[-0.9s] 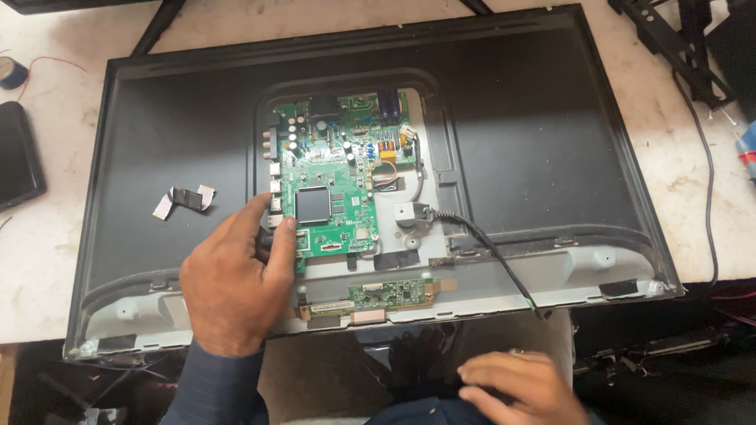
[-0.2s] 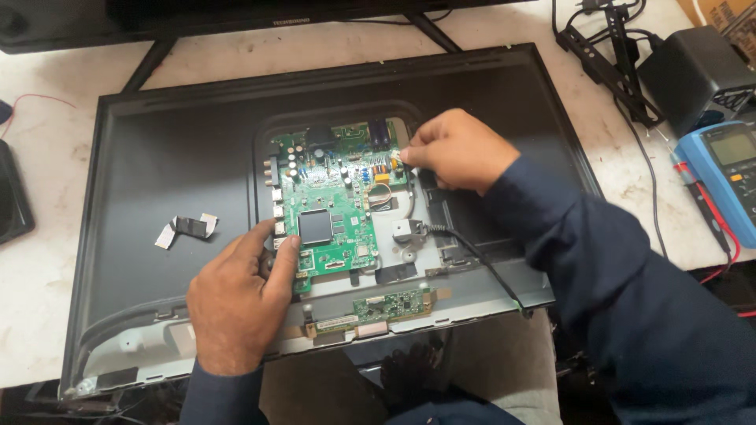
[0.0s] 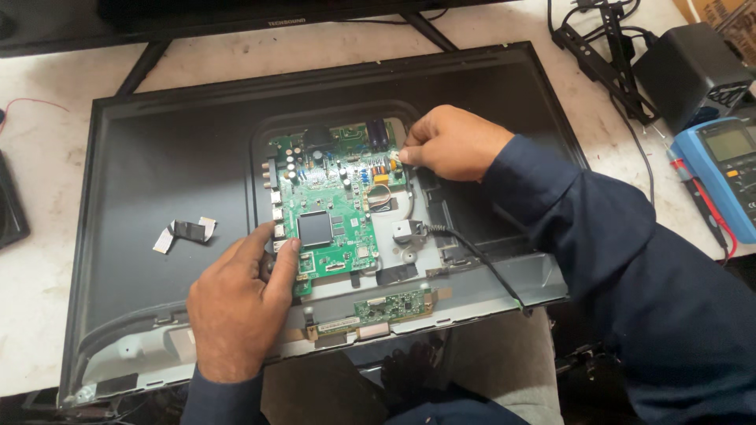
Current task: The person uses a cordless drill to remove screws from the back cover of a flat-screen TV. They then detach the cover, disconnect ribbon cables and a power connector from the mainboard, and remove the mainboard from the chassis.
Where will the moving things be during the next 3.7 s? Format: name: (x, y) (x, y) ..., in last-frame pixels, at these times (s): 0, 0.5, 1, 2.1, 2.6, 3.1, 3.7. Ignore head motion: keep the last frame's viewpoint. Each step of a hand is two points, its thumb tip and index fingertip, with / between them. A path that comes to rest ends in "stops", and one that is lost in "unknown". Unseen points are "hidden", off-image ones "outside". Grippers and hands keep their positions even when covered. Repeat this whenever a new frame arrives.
green TV mainboard: (330, 198) (329, 199) (323, 198) (316, 180) (308, 179) (294, 172) (48, 221)
left hand: (291, 244)/(275, 228) (293, 245)/(276, 227) (281, 243)/(262, 223) (280, 217)/(259, 204) (258, 217)/(245, 205) (252, 223)/(241, 213) (64, 350)/(90, 314)
right hand: (402, 156)/(412, 163) (405, 163)/(409, 163) (405, 154)/(406, 161) (399, 146)/(405, 160) (396, 149)/(400, 158) (400, 149)/(397, 153) (481, 206)/(460, 195)

